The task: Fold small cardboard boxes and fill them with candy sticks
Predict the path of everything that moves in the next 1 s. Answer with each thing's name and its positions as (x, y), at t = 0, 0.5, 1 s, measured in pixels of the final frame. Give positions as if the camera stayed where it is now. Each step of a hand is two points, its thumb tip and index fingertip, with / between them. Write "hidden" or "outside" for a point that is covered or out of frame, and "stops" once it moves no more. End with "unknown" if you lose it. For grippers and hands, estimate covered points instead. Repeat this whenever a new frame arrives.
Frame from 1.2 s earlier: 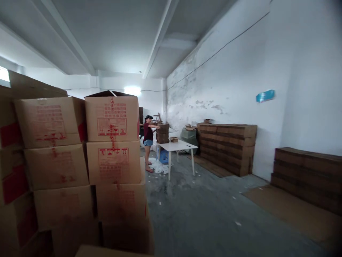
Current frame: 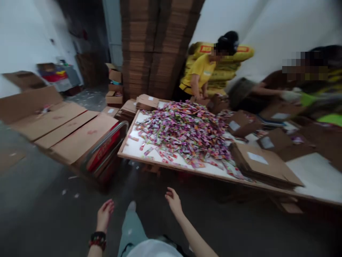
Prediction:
left hand: (112, 202)/(112, 201) (176, 136)/(175, 137) (188, 136)/(187, 137)
right hand: (166, 196)/(166, 189) (199, 138)/(198, 141) (192, 134)/(192, 137)

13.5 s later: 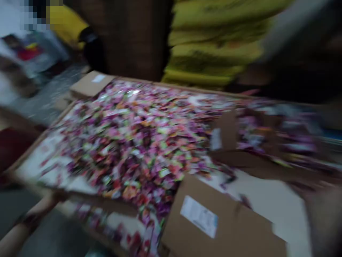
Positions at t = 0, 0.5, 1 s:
small flat brown cardboard box with white label: hidden (42, 210) outside

